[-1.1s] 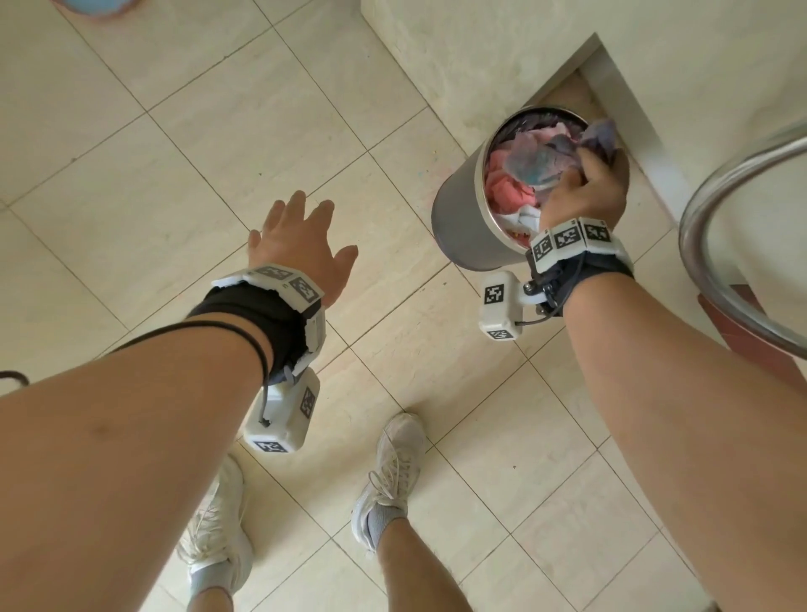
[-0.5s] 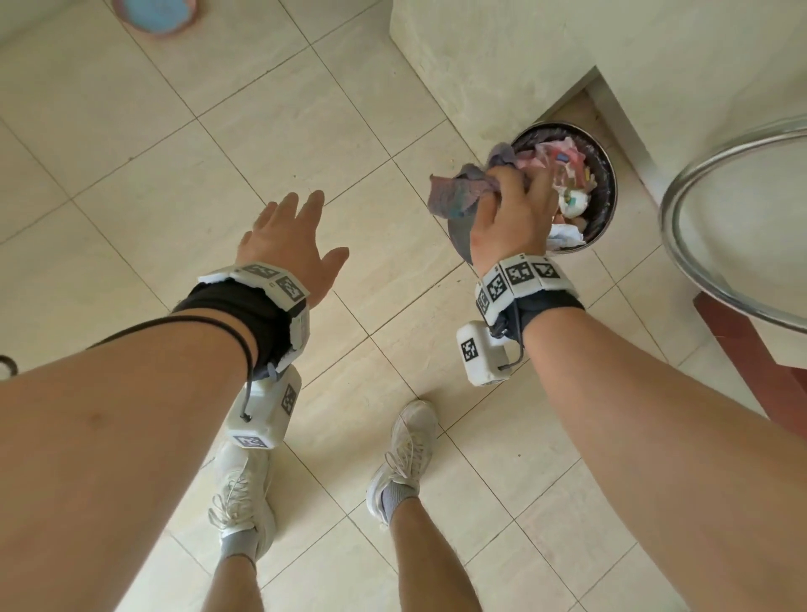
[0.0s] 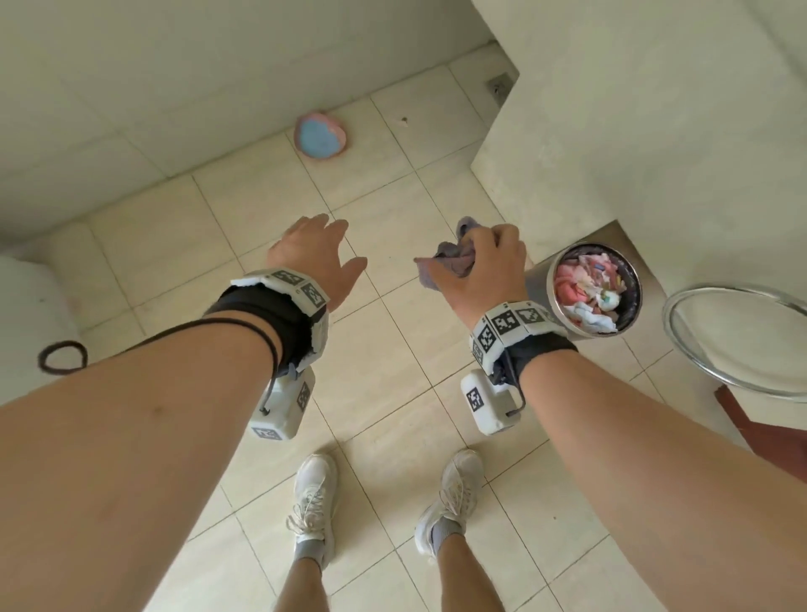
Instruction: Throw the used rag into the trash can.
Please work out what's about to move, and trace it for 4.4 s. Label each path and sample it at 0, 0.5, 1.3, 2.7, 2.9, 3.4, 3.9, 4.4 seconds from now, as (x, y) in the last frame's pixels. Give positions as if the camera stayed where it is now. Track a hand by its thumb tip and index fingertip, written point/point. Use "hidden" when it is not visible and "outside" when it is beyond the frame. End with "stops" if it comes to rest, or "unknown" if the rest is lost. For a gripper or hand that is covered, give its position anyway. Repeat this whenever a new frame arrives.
purple-gray rag: (451, 257) (500, 164) hidden hidden hidden hidden hidden hidden
left hand: (362, 253)/(340, 214) outside unknown
right hand: (432, 262)/(462, 251) (509, 149)/(523, 108) unknown

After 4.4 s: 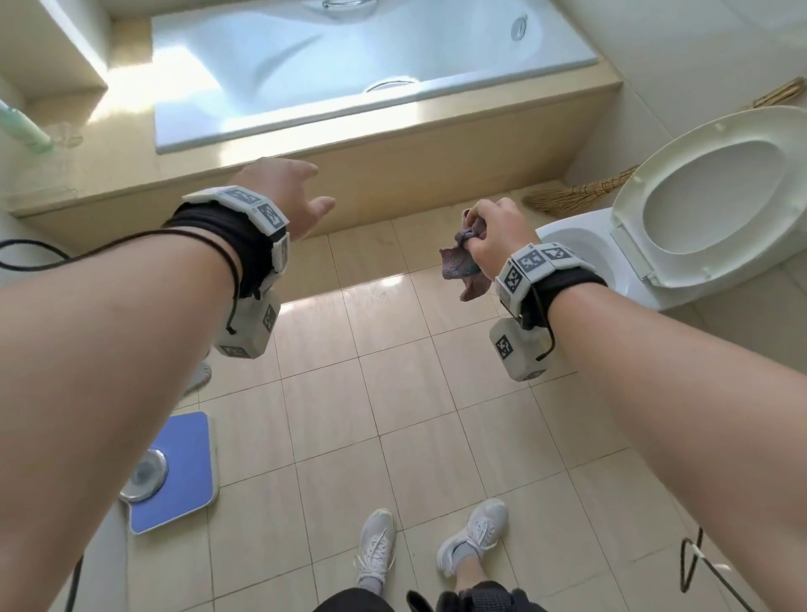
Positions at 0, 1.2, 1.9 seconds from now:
purple-gray rag: (465, 260) outside hidden
left hand: (333, 198)/(312, 163) outside unknown
right hand: (469, 235)/(465, 226) outside unknown

